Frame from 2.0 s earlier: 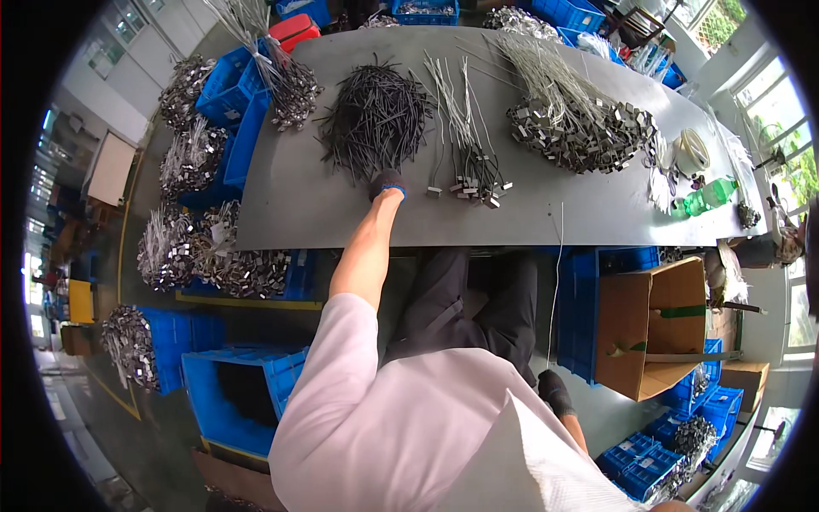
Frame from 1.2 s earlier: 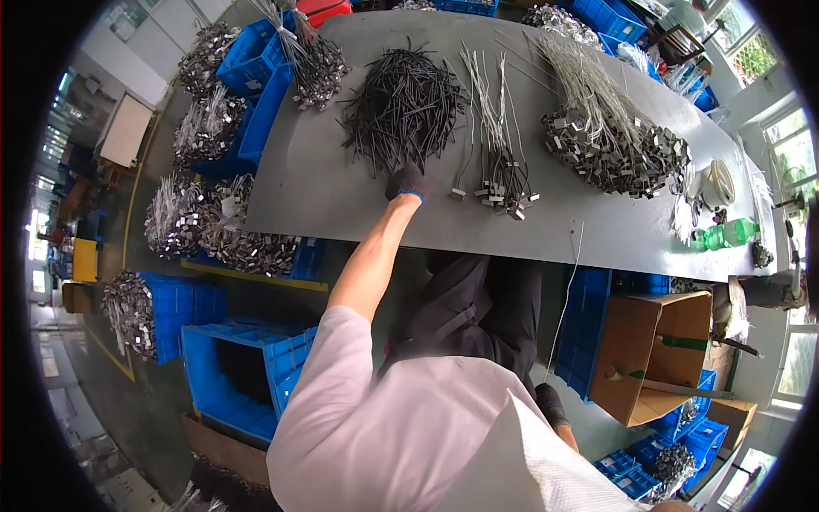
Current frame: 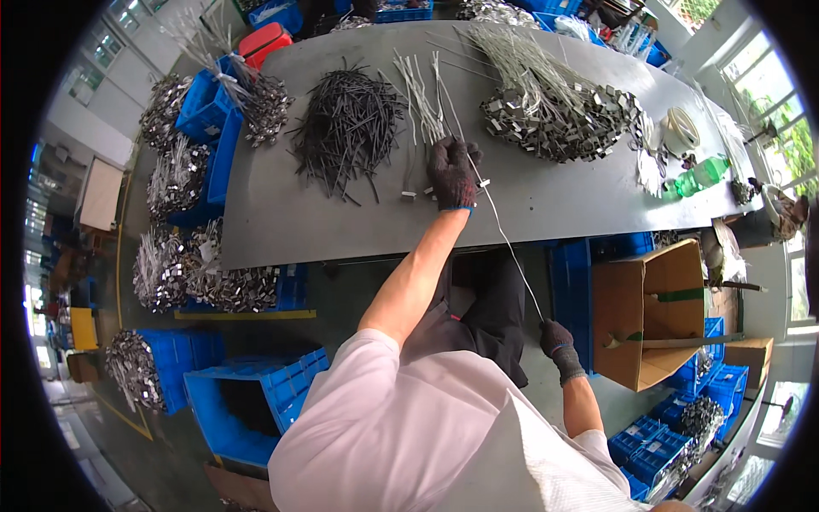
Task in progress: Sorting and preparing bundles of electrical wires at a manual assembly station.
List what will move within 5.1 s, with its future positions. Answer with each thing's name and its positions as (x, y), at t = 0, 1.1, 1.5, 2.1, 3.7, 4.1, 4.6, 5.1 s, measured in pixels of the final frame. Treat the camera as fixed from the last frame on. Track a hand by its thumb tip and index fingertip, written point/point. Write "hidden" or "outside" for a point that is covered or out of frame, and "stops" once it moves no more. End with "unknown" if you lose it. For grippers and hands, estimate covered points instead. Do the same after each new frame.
white wire with metal end: hidden hidden (549, 167) (544, 257) hidden hidden hidden hidden
white wire with metal end: hidden hidden hidden hidden hidden hidden (554, 187) (552, 278)
left hand: (461, 140)/(462, 140) (388, 181)/(378, 187) (373, 196)/(365, 204) (452, 173)/(455, 175) (466, 164)/(464, 165) (359, 205)/(347, 213) (355, 196)/(348, 200) (366, 196)/(369, 199)
right hand: (545, 328)/(542, 324) (565, 158)/(574, 152) (550, 187)/(557, 188) (540, 359)/(538, 355) (570, 170)/(583, 153) (540, 143)/(543, 139) (559, 207)/(561, 204) (546, 390)/(548, 387)

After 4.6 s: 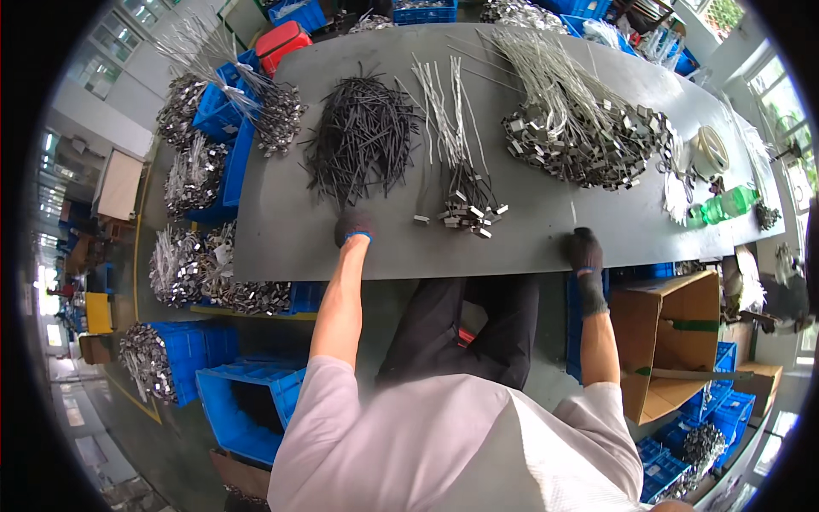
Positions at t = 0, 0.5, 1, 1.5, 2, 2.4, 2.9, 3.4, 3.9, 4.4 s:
bundle of sleeved white wires with metal ends: (458, 164) (458, 164) (458, 164) (458, 164) (458, 164) (449, 162) (489, 167) (473, 191) (491, 231) (508, 204)
white wire with metal end: (573, 211) (565, 301) (511, 263) (504, 202) (467, 171) hidden hidden hidden hidden hidden
thin black sleeve: (363, 213) (369, 208) (440, 172) hidden hidden hidden hidden hidden hidden hidden
left hand: (365, 215)/(359, 218) (377, 215)/(379, 220) (484, 184)/(487, 188) (515, 231)/(515, 232) (485, 224)/(482, 232) (442, 179)/(433, 181) (510, 196)/(504, 195) (474, 213)/(473, 206) (502, 212)/(507, 216) (542, 143)/(547, 125)
right hand: (577, 234)/(579, 230) (549, 412)/(552, 409) (542, 346)/(541, 342) (538, 325)/(540, 313) (494, 215)/(499, 209) (474, 153)/(491, 150) (488, 189)/(490, 180) (485, 201)/(499, 195) (510, 247)/(515, 252) (484, 236)/(493, 200)

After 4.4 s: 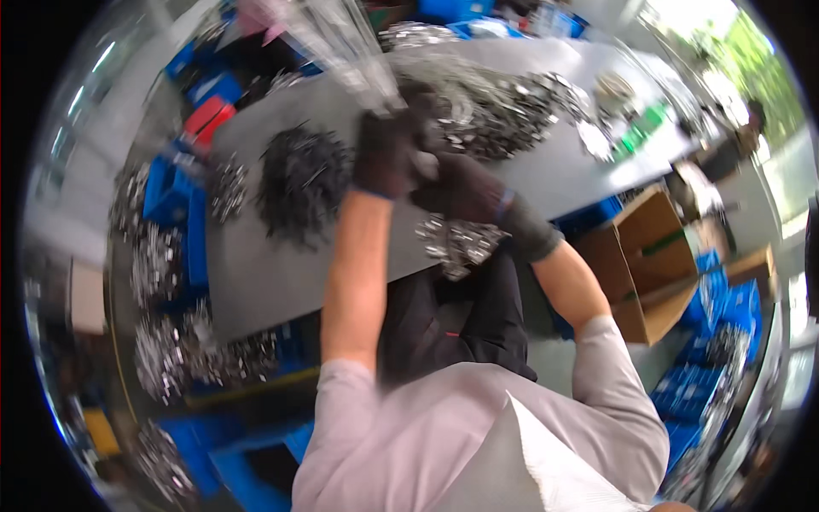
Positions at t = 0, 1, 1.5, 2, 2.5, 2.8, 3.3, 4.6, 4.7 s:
bundle of sleeved white wires with metal ends: (412, 147) (358, 163) (352, 163) (330, 179) (336, 173) (341, 173) (342, 171) (399, 147) (403, 144)
white tie strip: hidden hidden hidden hidden hidden (574, 145) (543, 162) (514, 168) (506, 166)
white tie strip: hidden hidden hidden hidden hidden hidden (570, 133) (550, 150) (550, 150)
left hand: (430, 110)/(431, 99) (341, 116)/(357, 121) (335, 115)/(351, 120) (320, 131)/(326, 130) (328, 124)/(337, 125) (330, 124)/(341, 126) (338, 125)/(346, 127) (404, 131)/(407, 127) (408, 133)/(414, 129)
right hand: (416, 201)/(414, 174) (574, 145)/(577, 144) (563, 158)/(566, 157) (580, 149)/(580, 148) (576, 150)/(581, 152) (571, 152)/(575, 155) (545, 186)/(548, 186) (483, 191)/(485, 191) (469, 183)/(472, 183)

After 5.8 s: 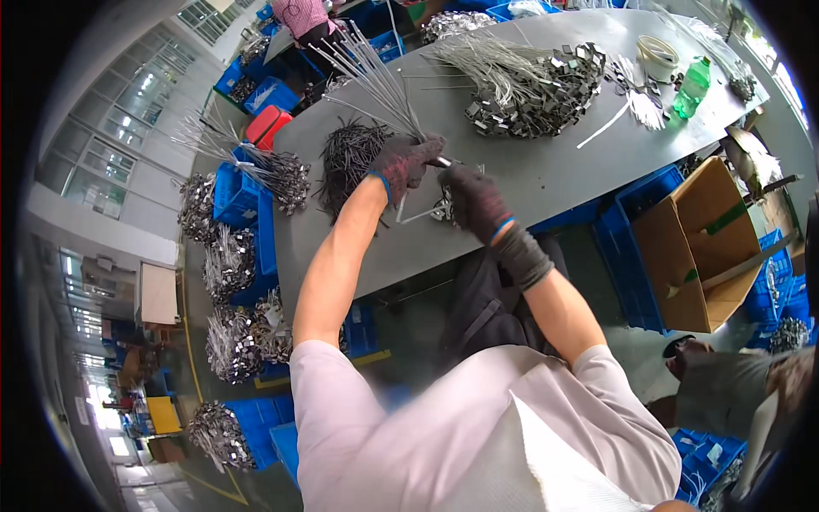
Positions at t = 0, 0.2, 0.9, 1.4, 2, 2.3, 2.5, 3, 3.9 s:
white tie strip: (416, 211) (448, 150) (453, 133) (410, 100) (429, 143) (420, 149) (432, 140) (424, 131) (427, 152)
left hand: (438, 146)/(436, 151) (431, 152)/(427, 151) (443, 136)/(442, 128) (428, 132)/(433, 123) (425, 153)/(419, 152) (385, 141)/(397, 150) (426, 131)/(431, 128) (424, 135)/(429, 134) (424, 152)/(423, 160)
right hand: (449, 178)/(445, 184) (470, 165)/(464, 163) (447, 98)/(446, 87) (432, 126)/(433, 128) (448, 139)/(444, 136) (462, 147)/(463, 147) (444, 112)/(445, 104) (443, 144)/(440, 151) (449, 149)/(452, 147)

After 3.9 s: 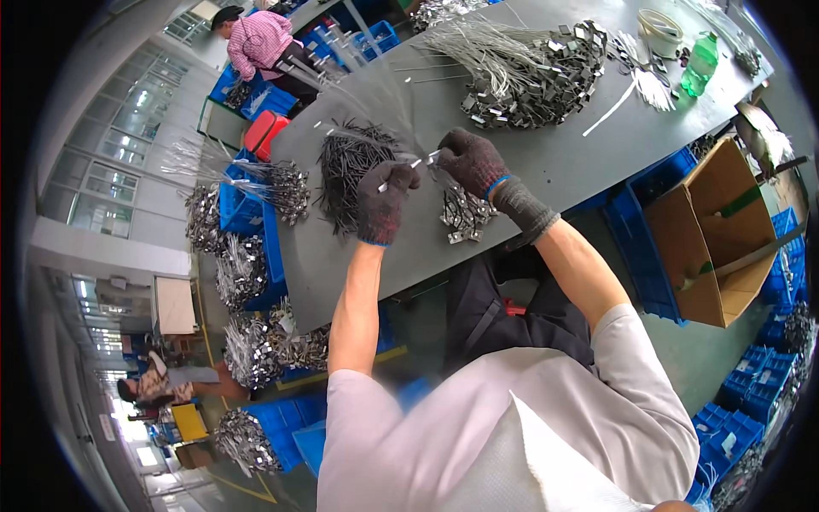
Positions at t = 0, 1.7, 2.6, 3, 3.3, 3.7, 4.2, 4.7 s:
bundle of sleeved white wires with metal ends: (422, 159) (230, 276) (247, 206) stops
white tie strip: (420, 161) hidden hidden (236, 201) stops
white wire with metal end: hidden hidden hidden hidden hidden hidden (536, 126) (592, 248)
thin black sleeve: hidden hidden hidden hidden hidden (398, 222) (397, 222) (436, 194)
left hand: (413, 167)/(414, 173) (166, 233)/(181, 238) (331, 248)/(320, 256) (375, 230)/(370, 237) (399, 226)/(395, 234) (412, 231)/(411, 235) (408, 230)/(405, 229) (453, 202)/(453, 201)
right hand: (443, 156)/(446, 153) (474, 205)/(475, 196) (469, 211)/(471, 201) (494, 194)/(495, 186) (552, 128)/(560, 106) (548, 133)/(560, 119) (537, 150)/(542, 153) (622, 354)/(622, 350)

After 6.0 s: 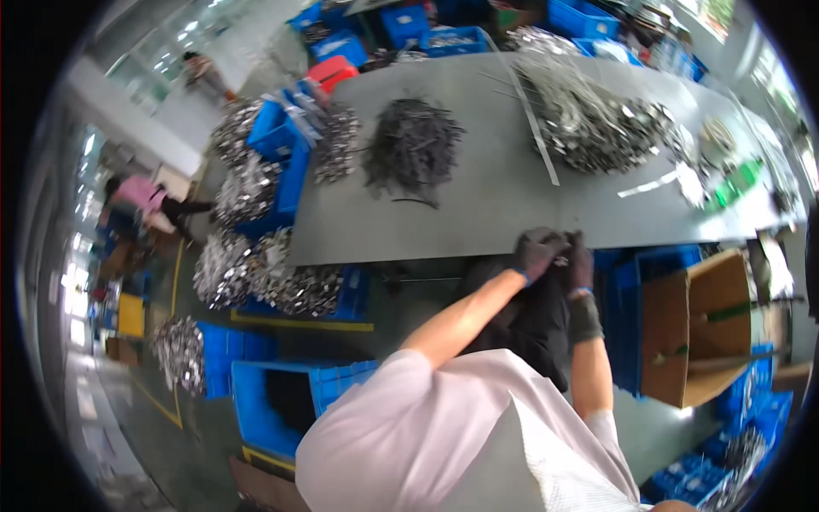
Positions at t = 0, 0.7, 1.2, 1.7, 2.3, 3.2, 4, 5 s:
white wire with metal end: (544, 154) (505, 144) stops
white wire with metal end: hidden hidden (596, 202) (562, 248) (556, 244) (497, 149) (465, 147) (465, 147)
thin black sleeve: hidden hidden (421, 195) (456, 171) (500, 147) (502, 179) (467, 178) (467, 178)
white wire with metal end: hidden hidden hidden hidden hidden hidden (590, 264) (547, 237)
left hand: (563, 242)/(562, 242) (453, 190)/(441, 199) (429, 213)/(417, 215) (484, 198)/(484, 194) (519, 168)/(522, 176) (479, 185)/(470, 192) (455, 202)/(454, 202) (535, 177)/(536, 185)
right hand: (562, 245)/(567, 237) (585, 180)/(591, 162) (587, 253)/(582, 252) (574, 346)/(574, 348) (584, 342)/(585, 343) (579, 176)/(592, 162) (577, 366)/(577, 369) (573, 307)/(574, 302)

